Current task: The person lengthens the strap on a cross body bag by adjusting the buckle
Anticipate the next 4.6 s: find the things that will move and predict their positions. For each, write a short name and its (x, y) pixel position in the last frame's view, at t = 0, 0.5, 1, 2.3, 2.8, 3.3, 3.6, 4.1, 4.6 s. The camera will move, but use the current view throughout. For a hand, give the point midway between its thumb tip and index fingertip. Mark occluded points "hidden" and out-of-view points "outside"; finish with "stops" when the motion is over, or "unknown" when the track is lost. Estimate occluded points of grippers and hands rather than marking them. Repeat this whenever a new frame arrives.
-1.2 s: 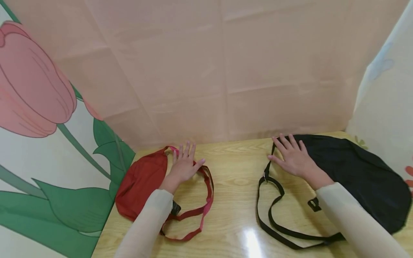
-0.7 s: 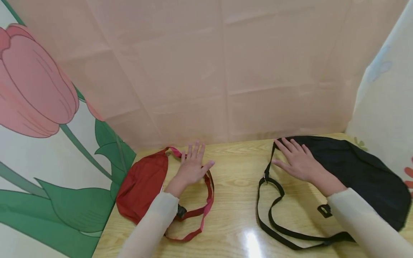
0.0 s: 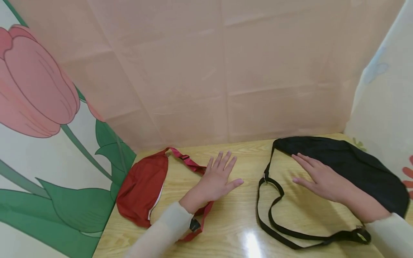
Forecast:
black cross body bag: (358, 171) (358, 171) (358, 171) (358, 177) (349, 173) (329, 162) (328, 161) (326, 161) (323, 160)
left hand: (247, 168) (274, 189) (298, 210) (299, 226) (267, 193) (261, 182) (289, 187) (298, 185) (296, 186)
right hand: (301, 167) (319, 183) (337, 205) unknown

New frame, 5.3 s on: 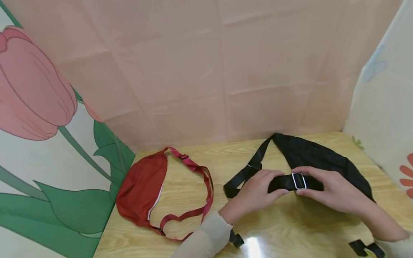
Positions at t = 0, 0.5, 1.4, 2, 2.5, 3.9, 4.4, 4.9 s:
left hand: (294, 182) (298, 184) (295, 185) (301, 184) (294, 186) (302, 181) (300, 183) (302, 186)

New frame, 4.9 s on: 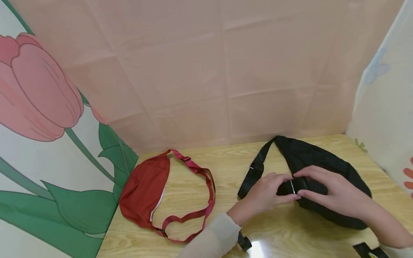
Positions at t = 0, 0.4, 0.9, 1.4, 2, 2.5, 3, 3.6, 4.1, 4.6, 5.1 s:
right hand: (306, 186) (314, 187) (309, 188) (317, 186) (313, 189) (313, 188) (314, 189) (307, 191) (315, 189) (323, 186) (305, 190)

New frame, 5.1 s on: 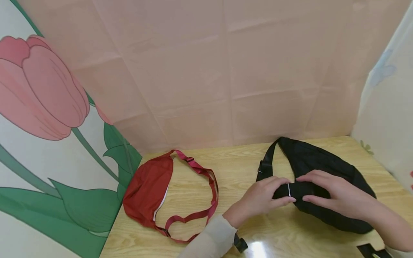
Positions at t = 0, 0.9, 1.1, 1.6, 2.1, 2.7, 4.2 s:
right hand: (309, 192) (313, 192) (314, 193) (317, 192) (314, 194) (317, 194) (307, 195)

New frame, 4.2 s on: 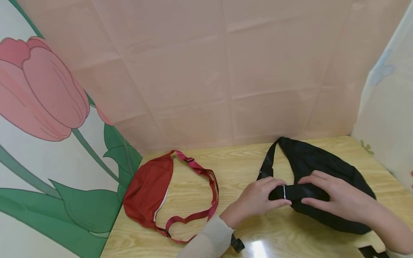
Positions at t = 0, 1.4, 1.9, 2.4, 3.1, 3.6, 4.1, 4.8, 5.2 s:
black cross body bag: (325, 168) (326, 170) (326, 172) (324, 182) (323, 185) (324, 186) (325, 186) (327, 184) (330, 183)
left hand: (297, 194) (297, 195) (296, 197) (294, 195) (294, 197) (291, 199) (287, 202) (283, 204) (282, 203)
right hand: (307, 195) (306, 196) (306, 195) (325, 181) (335, 182) (331, 190) (332, 191) (336, 188) (339, 187)

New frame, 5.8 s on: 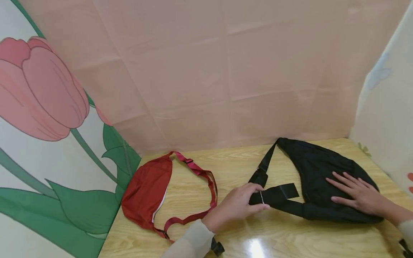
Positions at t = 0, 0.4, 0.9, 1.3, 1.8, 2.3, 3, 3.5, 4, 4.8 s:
left hand: (274, 198) (271, 193) (268, 188) (266, 186) (266, 185) (265, 182) (266, 181) (266, 181) (266, 183) (269, 188)
right hand: (338, 188) (339, 188) (340, 188) (341, 186) (339, 186) (304, 196) (278, 203) (293, 195) (292, 194) (294, 197)

